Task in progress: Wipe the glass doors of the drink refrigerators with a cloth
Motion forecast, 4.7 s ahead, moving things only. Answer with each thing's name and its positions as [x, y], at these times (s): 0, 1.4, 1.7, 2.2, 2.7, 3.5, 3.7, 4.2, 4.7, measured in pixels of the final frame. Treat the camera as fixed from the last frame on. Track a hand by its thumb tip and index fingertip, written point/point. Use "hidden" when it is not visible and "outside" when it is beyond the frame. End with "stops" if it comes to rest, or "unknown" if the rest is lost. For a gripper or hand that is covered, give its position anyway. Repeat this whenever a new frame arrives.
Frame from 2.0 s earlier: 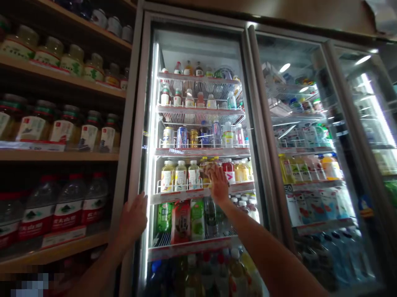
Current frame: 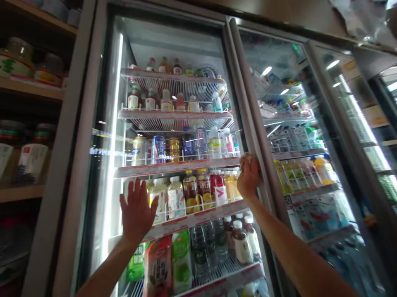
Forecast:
crumpled beige cloth: [247, 163] [198, 157] [183, 154] [182, 152] [176, 144] [160, 141] [108, 146] [141, 148] [165, 155]
left hand: [153, 196]/[142, 178] [151, 181]/[140, 165] [146, 177]/[137, 161] [141, 176]/[132, 161] [184, 157]/[180, 145] [164, 151]/[163, 137] [131, 152]/[125, 139] [151, 160]/[150, 146] [164, 168]/[165, 154]
right hand: [238, 173]/[237, 160] [207, 166]/[199, 154] [195, 164]/[188, 150] [190, 160]/[182, 149] [186, 151]/[182, 137] [212, 155]/[212, 143] [212, 156]/[212, 144] [213, 156]/[213, 146] [214, 156]/[216, 146]

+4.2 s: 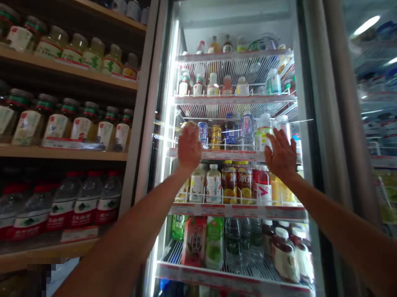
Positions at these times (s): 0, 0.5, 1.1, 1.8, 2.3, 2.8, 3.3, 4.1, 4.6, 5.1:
crumpled beige cloth: [190, 130] [211, 139] [199, 125] [269, 138] [283, 131] [303, 192] [241, 158] [211, 183] [211, 211] [185, 205]
left hand: [198, 143]/[197, 129] [208, 152]/[210, 139] [207, 136]/[205, 124] [261, 148]/[270, 134] [291, 157]/[300, 143] [293, 196]/[310, 186] [247, 188]/[256, 173] [214, 211]/[224, 198] [200, 222]/[208, 210] [187, 224]/[191, 210]
right hand: [265, 147]/[265, 134] [266, 147]/[269, 135] [278, 160]/[281, 146] [303, 166]/[310, 146] [332, 173]/[338, 153] [324, 183]/[324, 163] [285, 186]/[282, 168] [250, 204]/[249, 188] [250, 212]/[248, 196] [250, 220]/[250, 203]

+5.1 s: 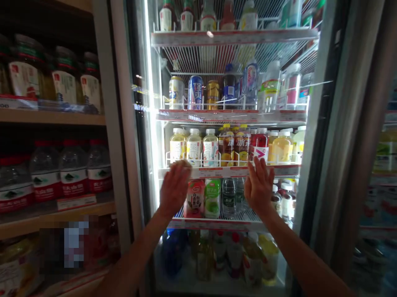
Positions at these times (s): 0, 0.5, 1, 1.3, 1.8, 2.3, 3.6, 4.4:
crumpled beige cloth: [182, 168] [162, 173] [219, 173] [210, 163] [185, 142] [177, 127] [188, 198] [221, 200]
left hand: [186, 185]/[188, 172] [181, 187]/[178, 174] [209, 183]/[218, 171] [202, 175]/[207, 161] [194, 160]/[194, 144] [196, 147]/[192, 128] [191, 216]/[197, 206] [214, 212]/[228, 206]
right hand: [247, 178]/[250, 162] [248, 180]/[251, 165] [248, 180]/[251, 165] [247, 180]/[250, 165] [248, 180]/[251, 165] [248, 182]/[250, 166] [236, 215]/[233, 196] [257, 214]/[255, 195]

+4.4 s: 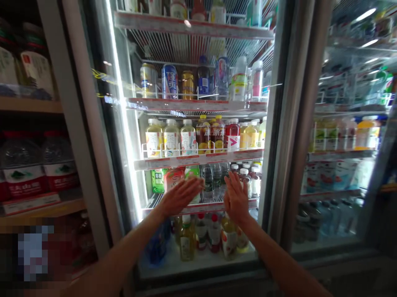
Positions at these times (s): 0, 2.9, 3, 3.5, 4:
crumpled beige cloth: [197, 183] hidden [212, 161] [272, 141] [237, 158]
left hand: [191, 195]/[203, 187] [186, 181]/[182, 165] [186, 180]/[183, 165] [186, 178]/[185, 164] [187, 181]/[186, 167]

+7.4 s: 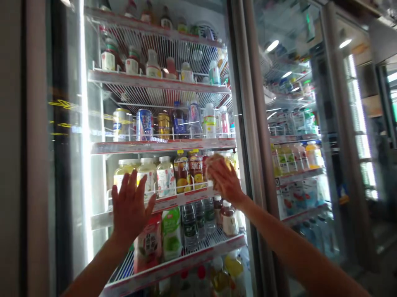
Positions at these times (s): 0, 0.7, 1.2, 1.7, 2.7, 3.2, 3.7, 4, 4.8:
crumpled beige cloth: [215, 165] [223, 150] [226, 131] [196, 138] [185, 123] [112, 114] [67, 109] [126, 114] [99, 106]
left hand: [155, 191]/[146, 173] [168, 173]/[161, 154] [162, 167]/[154, 147] [150, 158]/[141, 139] [153, 156]/[145, 135] [130, 126]/[125, 109] [111, 118]/[103, 99] [137, 130]/[139, 115] [133, 123]/[127, 105]
right hand: [217, 174]/[211, 162] [220, 163]/[217, 148] [217, 146]/[214, 131] [204, 146]/[196, 133] [183, 134]/[182, 117] [206, 134]/[208, 118] [207, 136]/[208, 123] stops

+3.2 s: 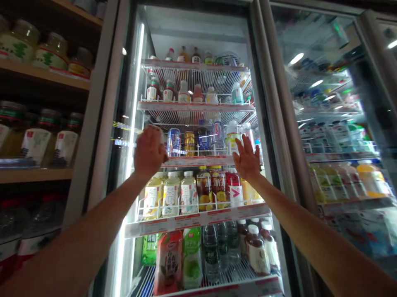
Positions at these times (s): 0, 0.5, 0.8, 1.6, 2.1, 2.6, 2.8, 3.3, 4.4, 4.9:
crumpled beige cloth: [154, 135] [125, 133] [164, 135] [146, 129] [169, 134] [167, 132] [201, 146] [194, 130] [252, 134] [263, 174]
left hand: [166, 145]/[163, 130] [153, 139]/[149, 124] [171, 148]/[173, 135] [168, 142]/[165, 127] [171, 148]/[171, 131] [179, 149]/[182, 134] [193, 155]/[199, 140] [199, 145]/[204, 132] [259, 156]/[270, 148] [255, 183]/[267, 172]
right hand: [232, 152]/[234, 136] [233, 154]/[233, 140] [234, 155]/[234, 142] [235, 156]/[234, 143] [235, 156]/[234, 144] [235, 156]/[234, 143] [235, 156]/[234, 142] [236, 156]/[235, 142] [292, 157]/[287, 141] [281, 164]/[273, 150]

